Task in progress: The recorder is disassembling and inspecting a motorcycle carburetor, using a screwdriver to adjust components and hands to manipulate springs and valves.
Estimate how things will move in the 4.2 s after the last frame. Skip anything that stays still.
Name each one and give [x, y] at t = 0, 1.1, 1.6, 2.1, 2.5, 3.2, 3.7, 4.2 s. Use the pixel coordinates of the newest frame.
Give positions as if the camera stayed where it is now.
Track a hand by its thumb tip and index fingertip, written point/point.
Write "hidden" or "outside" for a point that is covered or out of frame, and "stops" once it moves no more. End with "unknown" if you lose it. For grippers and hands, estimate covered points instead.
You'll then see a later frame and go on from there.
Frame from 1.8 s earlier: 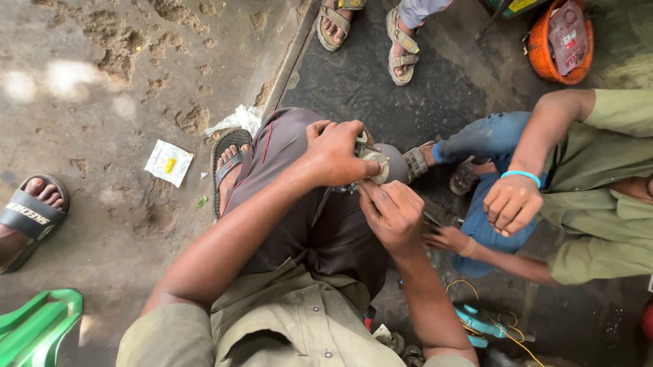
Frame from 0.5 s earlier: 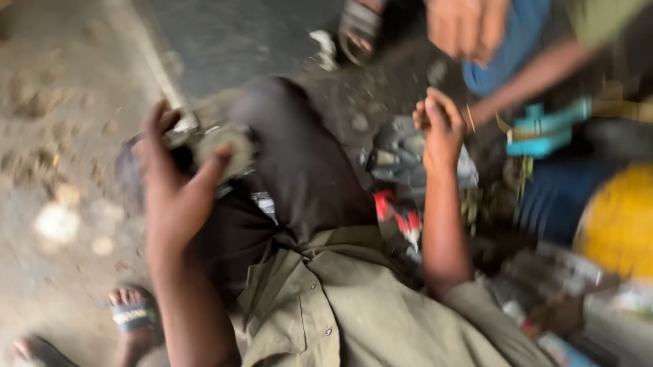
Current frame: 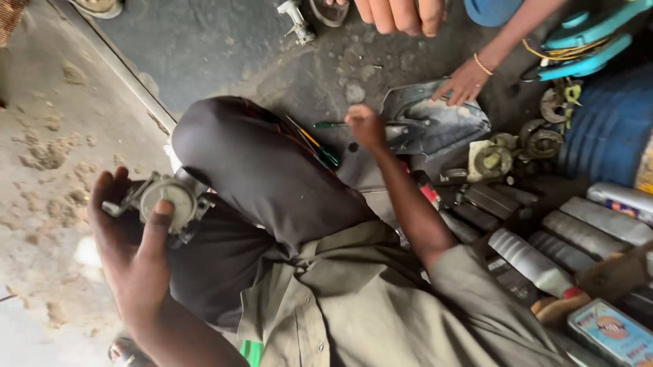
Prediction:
grey metal carburetor: [165, 204] [180, 204] [179, 206] [172, 212] [168, 211] [158, 207] [165, 211] [162, 217]
large green-handled screwdriver with yellow shaft: [314, 144] [330, 142] [355, 124] [390, 87] [390, 79] [401, 97] [324, 103] [197, 111]
left hand: [164, 206]/[109, 173] [175, 206]/[126, 172] [175, 209]/[122, 180] [171, 213]/[116, 183] [165, 215]/[114, 184] [156, 211]/[101, 179] [168, 211]/[105, 182] [165, 216]/[103, 186]
right hand: [349, 118]/[352, 109] [335, 143]/[326, 134] [351, 135]/[348, 121] [386, 77]/[384, 80] [390, 72]/[389, 73] [410, 101]/[399, 97] [294, 127]/[293, 119] [171, 157]/[167, 143]

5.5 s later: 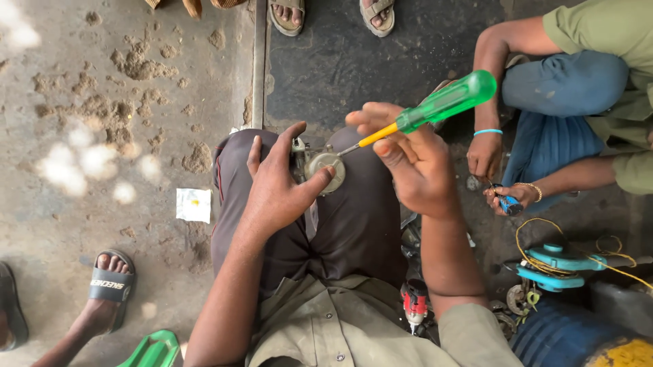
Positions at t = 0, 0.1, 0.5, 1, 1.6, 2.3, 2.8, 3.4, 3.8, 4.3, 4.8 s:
large green-handled screwdriver with yellow shaft: [403, 124] [405, 135] [409, 123] [409, 131] [401, 136] [447, 152] [410, 167] [411, 165] [396, 192] [372, 207] [371, 197]
right hand: [374, 141]/[372, 118] [374, 141]/[371, 122] [370, 146]/[373, 126] [375, 147]/[377, 125] [374, 149]/[369, 131] [400, 166]/[397, 155] [378, 180]/[376, 169] [378, 177]/[376, 166] [360, 195]/[352, 189] [328, 210]/[331, 196] [330, 203]/[332, 183]

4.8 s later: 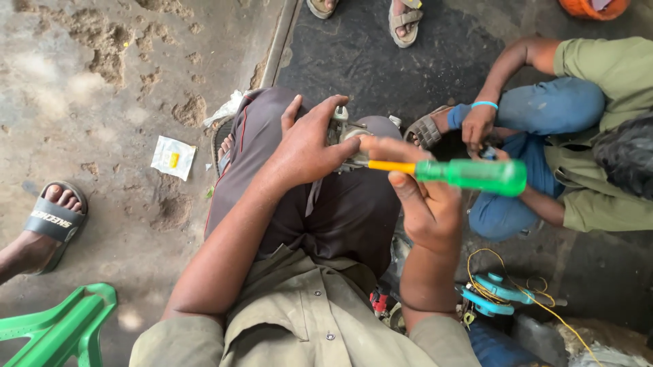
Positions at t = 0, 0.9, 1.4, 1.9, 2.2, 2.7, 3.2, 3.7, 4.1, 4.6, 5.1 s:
grey metal carburetor: [349, 141] [349, 141] [353, 141] [356, 137] [359, 139] [365, 130] [362, 125] [362, 122] [361, 133] stops
large green-handled screwdriver with yellow shaft: [426, 170] [429, 159] [432, 157] [442, 177] [439, 202] [409, 216] [395, 227] [388, 227] [393, 228] [422, 199] [428, 195]
left hand: [358, 142]/[342, 96] [362, 139]/[343, 97] [363, 139]/[344, 95] [367, 138]/[349, 101] [371, 144]/[356, 107] [374, 152]/[363, 118] [372, 153]/[362, 120] [371, 152]/[363, 118] [370, 155]/[362, 123] [381, 149]/[373, 115] [382, 150]/[369, 117]
right hand: [384, 168]/[386, 151] [381, 170]/[398, 143] [425, 182]/[447, 109] [447, 196]/[482, 183] [441, 227]/[456, 204] [411, 239]/[413, 215] [391, 242]/[397, 225] [386, 243]/[392, 229] [397, 245]/[398, 231] [420, 221]/[427, 202] [422, 219]/[432, 199]

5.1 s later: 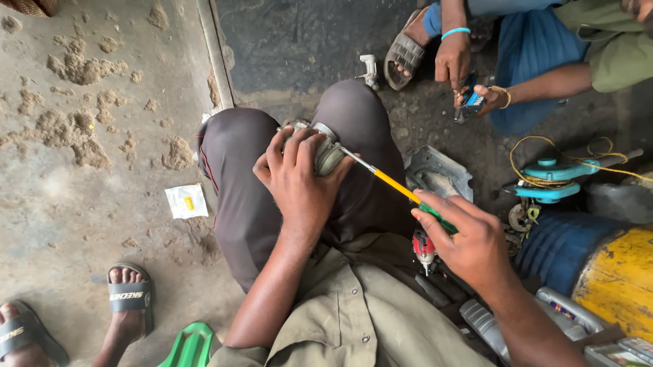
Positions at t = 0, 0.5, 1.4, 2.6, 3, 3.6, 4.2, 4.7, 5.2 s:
grey metal carburetor: [321, 149] [323, 149] [318, 160] [366, 152] [329, 132] [301, 150] [299, 139] [325, 170] [316, 175]
large green-handled screwdriver with yellow shaft: [410, 195] [404, 190] [418, 138] hidden hidden [400, 118] hidden hidden hidden
grey metal intake manifold pipe: [368, 70] [368, 70] [368, 70] [368, 70] [368, 70] [382, 73] [429, 79] [422, 151] [418, 167]
left hand: [351, 159]/[320, 137] [349, 157]/[323, 135] [323, 187]/[293, 145] [372, 181]/[345, 120] [356, 155]/[308, 103] [306, 159]/[277, 130] [303, 140]/[296, 109] [328, 184]/[310, 135] [322, 193]/[308, 137]
right hand: [417, 215]/[420, 192] [416, 214]/[415, 190] [410, 151]/[413, 151] [366, 195]/[393, 131] [346, 187]/[374, 132] [377, 77]/[393, 68] [428, 95]/[431, 54] [413, 158]/[419, 126] [423, 169]/[425, 135]

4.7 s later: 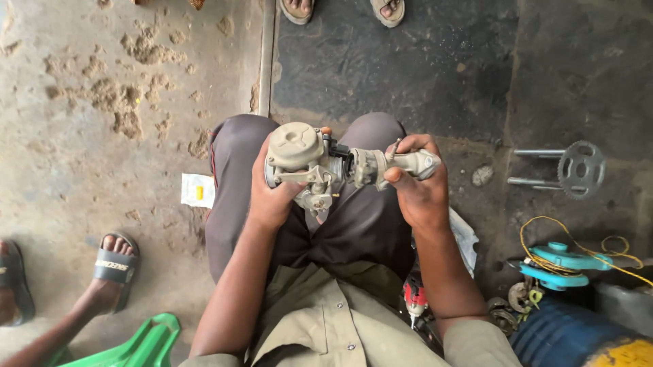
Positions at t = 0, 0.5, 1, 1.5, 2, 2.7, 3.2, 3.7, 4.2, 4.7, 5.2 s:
grey metal carburetor: [306, 165] [295, 166] [288, 167] [300, 178] [309, 174] [311, 176] [300, 167] [300, 167] [314, 159] [312, 172] [295, 187]
grey metal intake manifold pipe: [396, 165] [393, 173] [382, 182] [385, 202] [382, 207] [386, 208] [380, 197] [371, 200] [377, 193] [379, 193] [367, 204]
left hand: [304, 176]/[301, 132] [295, 182]/[299, 132] [282, 183]/[295, 130] [292, 198]/[307, 141] [308, 184]/[302, 124] [306, 185]/[307, 129] [295, 176]/[297, 121] [292, 176]/[299, 120] [306, 168]/[313, 116] [307, 192]/[305, 134] [280, 191]/[310, 160]
right hand: [390, 174]/[404, 149] [395, 183]/[406, 156] [386, 195]/[400, 163] [375, 222]/[386, 192] [375, 225]/[368, 181] [369, 232]/[368, 191] [361, 218]/[362, 180] [351, 226]/[353, 177] [364, 207]/[362, 179] [369, 215]/[360, 181] [356, 223]/[359, 187]

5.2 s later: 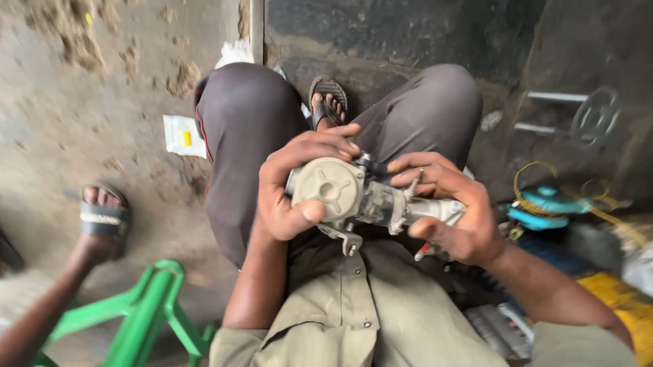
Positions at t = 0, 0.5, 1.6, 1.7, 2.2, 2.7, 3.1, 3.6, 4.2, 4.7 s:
grey metal carburetor: [330, 194] [316, 197] [323, 178] [323, 176] [335, 184] [341, 179] [344, 166] [352, 158] [382, 135] [351, 149]
grey metal intake manifold pipe: [413, 209] [407, 213] [405, 209] [403, 210] [406, 214] [409, 201] [427, 178] [414, 122] [433, 104] [395, 92]
left hand: [316, 208]/[342, 151] [304, 209]/[334, 166] [307, 174]/[336, 147] [301, 174]/[334, 146] [323, 179]/[345, 152] [320, 173]/[344, 143] [334, 195]/[345, 124] [369, 183]/[357, 125] [377, 162]/[390, 109] [362, 163]/[355, 119]
right hand: [398, 231]/[398, 181] [388, 232]/[394, 185] [394, 221]/[394, 187] [394, 221]/[392, 191] [394, 223]/[391, 188] [394, 203]/[391, 179] [448, 166]/[418, 108] [487, 109]/[491, 73] [378, 143]/[386, 139] [391, 152]/[395, 144]

